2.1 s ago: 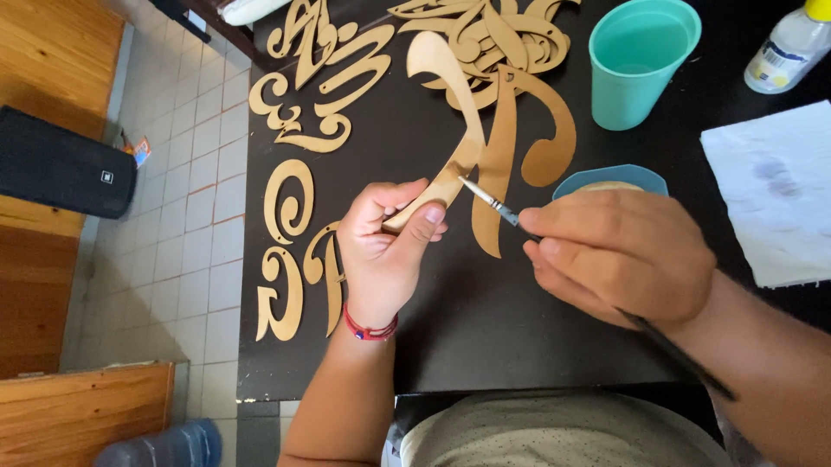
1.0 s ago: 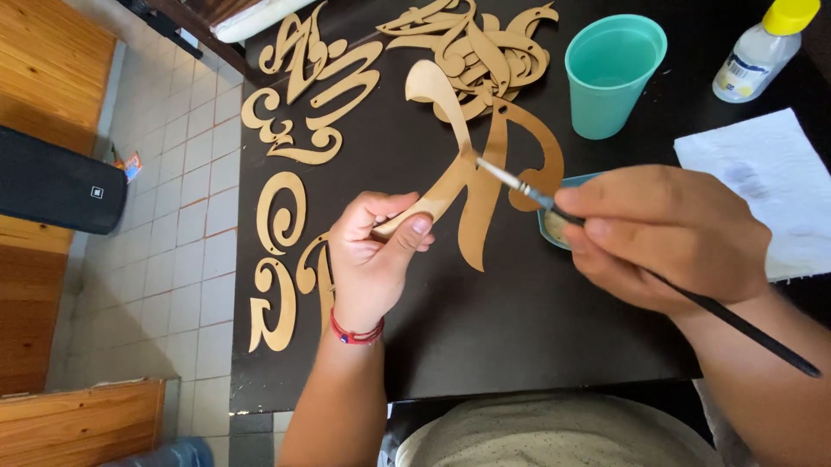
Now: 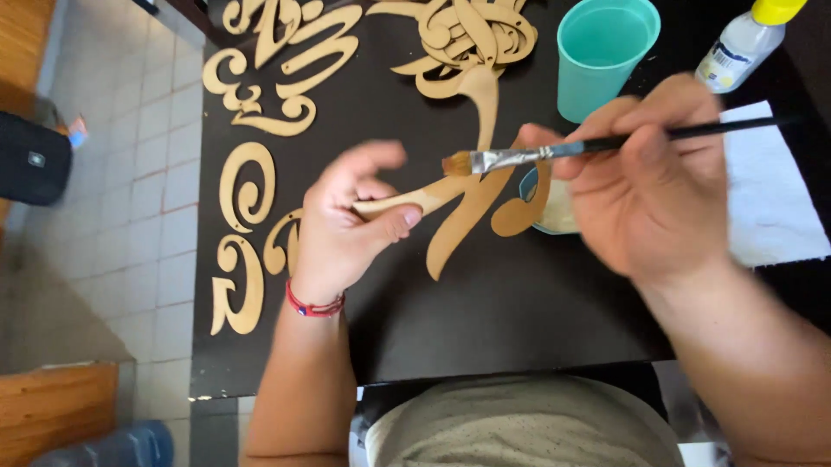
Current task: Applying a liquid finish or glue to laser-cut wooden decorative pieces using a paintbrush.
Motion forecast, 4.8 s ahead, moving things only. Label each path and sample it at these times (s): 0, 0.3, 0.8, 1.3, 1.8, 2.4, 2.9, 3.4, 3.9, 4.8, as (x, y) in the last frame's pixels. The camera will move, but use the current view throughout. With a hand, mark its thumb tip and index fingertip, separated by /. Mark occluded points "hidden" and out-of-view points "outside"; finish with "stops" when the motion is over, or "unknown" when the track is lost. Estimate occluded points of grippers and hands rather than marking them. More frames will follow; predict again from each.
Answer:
wooden script letter K: (478, 179) (444, 170) (431, 181) (437, 186) (434, 190) (437, 201) (439, 209) (440, 211) (437, 209) (428, 193)
black-handled paintbrush: (621, 141) (733, 90) (640, 206) (652, 217) (659, 247) (701, 193) (677, 217) (698, 195) (678, 213) (655, 258)
left hand: (421, 211)/(403, 157) (376, 181)/(370, 165) (353, 166)/(360, 161) (356, 168)/(364, 167) (354, 170)/(356, 169) (362, 176)/(365, 173) (370, 178)/(376, 180) (373, 178)/(380, 182) (370, 177)/(376, 182) (359, 172)/(362, 178)
right hand: (641, 137)/(631, 136) (791, 125)/(748, 74) (578, 192)/(607, 186) (577, 168)/(602, 198) (560, 228)/(576, 232) (614, 142)/(643, 171) (576, 174)/(598, 197) (604, 146)/(634, 167) (591, 182)/(620, 180) (562, 219)/(586, 222)

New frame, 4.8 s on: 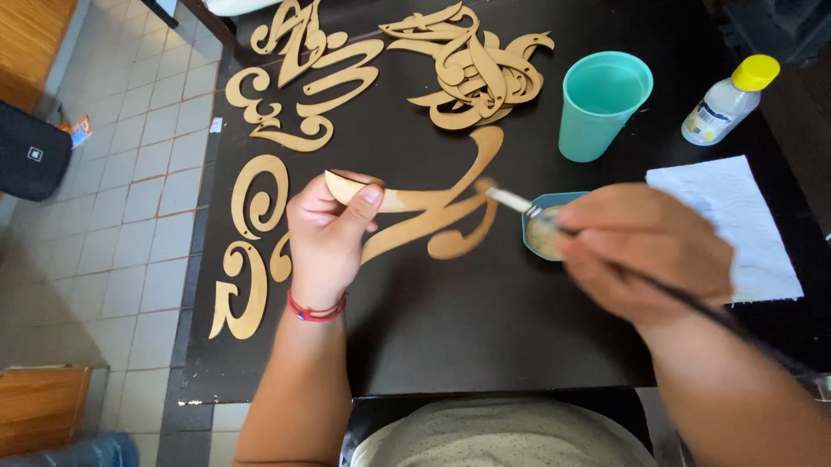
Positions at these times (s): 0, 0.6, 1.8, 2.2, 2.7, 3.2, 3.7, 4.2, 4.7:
wooden script letter K: (438, 210) (447, 207) (451, 199) (454, 201) (447, 206) (448, 215) (452, 206) (446, 215) (446, 218)
black-handled paintbrush: (643, 278) (610, 246) (556, 266) (544, 252) (575, 253) (675, 277) (619, 263) (678, 261) (675, 255)
left hand: (377, 185)/(378, 191) (392, 196)/(394, 197) (403, 200)/(402, 195) (410, 203)/(408, 197) (404, 196)/(402, 199) (376, 192)/(385, 189) stops
right hand: (562, 239)/(583, 243) (554, 205)/(568, 224) (509, 222)/(509, 234) (503, 209)/(500, 231) (546, 246)/(524, 243) (620, 250)/(665, 256) (551, 224)/(551, 230) (604, 240)/(595, 235) (601, 221)/(591, 215)

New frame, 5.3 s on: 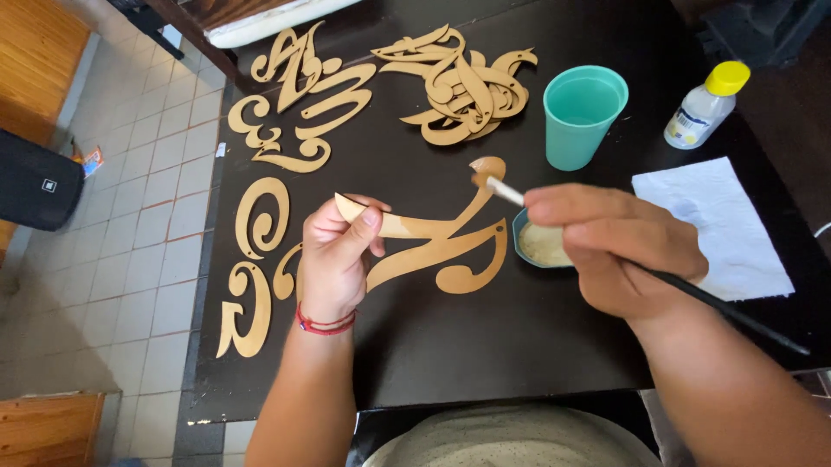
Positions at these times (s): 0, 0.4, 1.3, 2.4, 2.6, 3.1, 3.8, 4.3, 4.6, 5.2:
wooden script letter K: (445, 237) (449, 183) (462, 145) (462, 140) (454, 132) (467, 137) (470, 140) (467, 143) (469, 140) (462, 142)
black-handled paintbrush: (639, 263) (605, 284) (532, 249) (544, 258) (547, 274) (553, 267) (579, 265) (538, 300) (539, 297) (551, 296)
left hand: (375, 211)/(385, 212) (354, 199)/(380, 189) (387, 204)/(384, 194) (422, 225)/(412, 176) (415, 226)/(396, 172) (420, 227)/(397, 168) (416, 228)/(398, 169) (406, 233)/(404, 176) (408, 231)/(387, 171) (404, 244)/(382, 171)
right hand: (579, 233)/(570, 228) (577, 289)/(549, 248) (522, 250)/(500, 207) (515, 236)/(492, 210) (503, 252)/(477, 238) (524, 240)/(499, 218) (549, 238)/(518, 223) (504, 279)/(476, 260) (500, 279)/(477, 261) (512, 273)/(480, 257)

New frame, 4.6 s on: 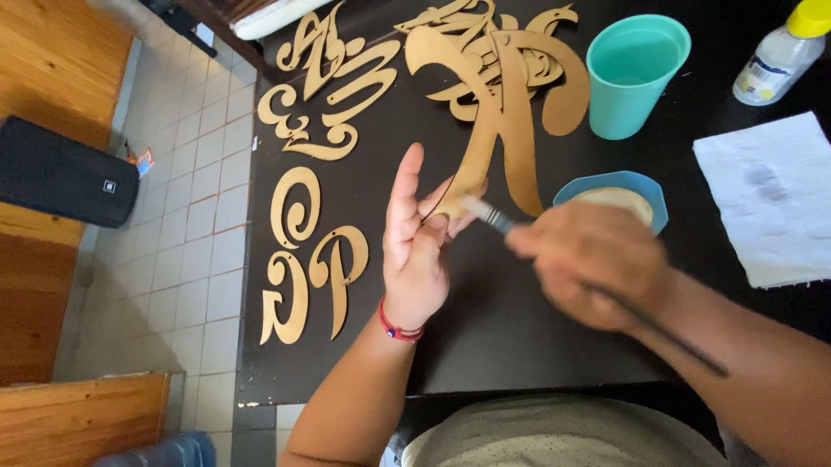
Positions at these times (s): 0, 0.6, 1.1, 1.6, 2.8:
wooden script letter K: (503, 113) (495, 116) (506, 117) (508, 119) (508, 130)
black-handled paintbrush: (587, 284) (601, 284) (578, 296) (605, 274) (644, 253)
right hand: (542, 265)/(515, 246) (556, 259)/(518, 242) (540, 278)/(508, 256) (571, 256)/(534, 233) (616, 224)/(574, 188)

